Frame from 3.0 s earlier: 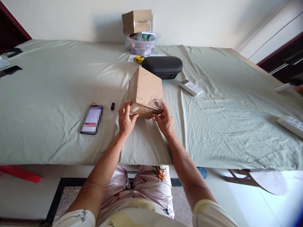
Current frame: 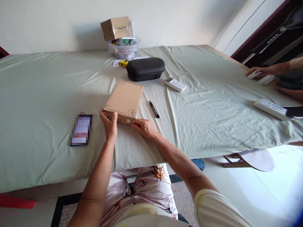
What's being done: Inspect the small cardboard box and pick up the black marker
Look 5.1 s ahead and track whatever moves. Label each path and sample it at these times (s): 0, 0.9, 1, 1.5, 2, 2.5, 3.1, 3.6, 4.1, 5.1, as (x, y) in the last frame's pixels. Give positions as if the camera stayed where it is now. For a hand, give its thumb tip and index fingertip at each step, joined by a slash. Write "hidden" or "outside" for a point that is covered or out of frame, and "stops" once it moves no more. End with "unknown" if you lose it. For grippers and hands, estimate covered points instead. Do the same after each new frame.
small flat cardboard box with marker scribbles: (124, 102) (123, 103) (125, 104) (134, 105) (135, 107) (133, 103) (133, 103) (130, 103) (127, 102) (131, 99)
right hand: (133, 124)/(134, 126) (130, 123)/(130, 111) (129, 124)/(126, 115) (130, 123)/(127, 119) (159, 104)/(157, 100) (153, 107)/(152, 104) (151, 109)/(154, 100) (134, 116)/(150, 100) (144, 113)/(153, 98) (146, 112)/(151, 107)

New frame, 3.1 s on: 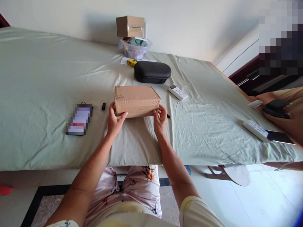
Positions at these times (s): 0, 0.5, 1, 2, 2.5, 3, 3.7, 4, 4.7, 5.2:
small flat cardboard box with marker scribbles: (137, 102) (134, 101) (132, 100) (136, 98) (136, 99) (130, 97) (128, 102) (134, 102) (134, 103) (128, 103)
left hand: (128, 112)/(115, 101) (133, 116)/(110, 102) (128, 114)/(108, 100) (122, 110)/(115, 107) (133, 115)/(115, 108) (120, 109)/(104, 102) (125, 112)/(122, 102) (140, 123)/(132, 108) (128, 116)/(127, 105) (112, 111)/(113, 101)
right hand: (153, 111)/(158, 103) (136, 115)/(154, 102) (146, 113)/(157, 101) (148, 113)/(153, 109) (137, 115)/(154, 108) (145, 113)/(148, 109) (137, 120)/(146, 104) (138, 118)/(140, 109) (154, 109)/(151, 112) (143, 118)/(141, 108)

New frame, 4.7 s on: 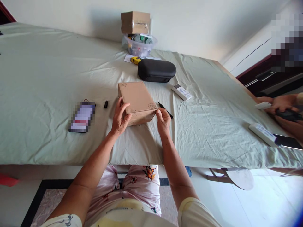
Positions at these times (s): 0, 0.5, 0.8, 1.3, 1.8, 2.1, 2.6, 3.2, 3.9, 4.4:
small flat cardboard box with marker scribbles: (137, 102) (131, 102) (129, 101) (135, 101) (133, 100) stops
black marker: (166, 110) (166, 110) (166, 110) (166, 110) (166, 110) (166, 110) (166, 110) (160, 113) (158, 127) (156, 126)
left hand: (131, 115)/(129, 104) (115, 110)/(116, 99) (113, 108)/(114, 98) (123, 110)/(123, 101) (125, 110)/(121, 102) (124, 109)/(121, 102) (124, 109)/(121, 101) (122, 109)/(121, 103) (119, 107)/(117, 100) (122, 108)/(120, 101)
right hand: (157, 109)/(154, 111) (146, 117)/(144, 107) (141, 122)/(142, 107) (146, 115)/(149, 102) (145, 112)/(145, 103) (142, 113)/(144, 102) (157, 110)/(157, 105) (159, 113)/(155, 111) (157, 120)/(155, 111) (145, 120)/(144, 120)

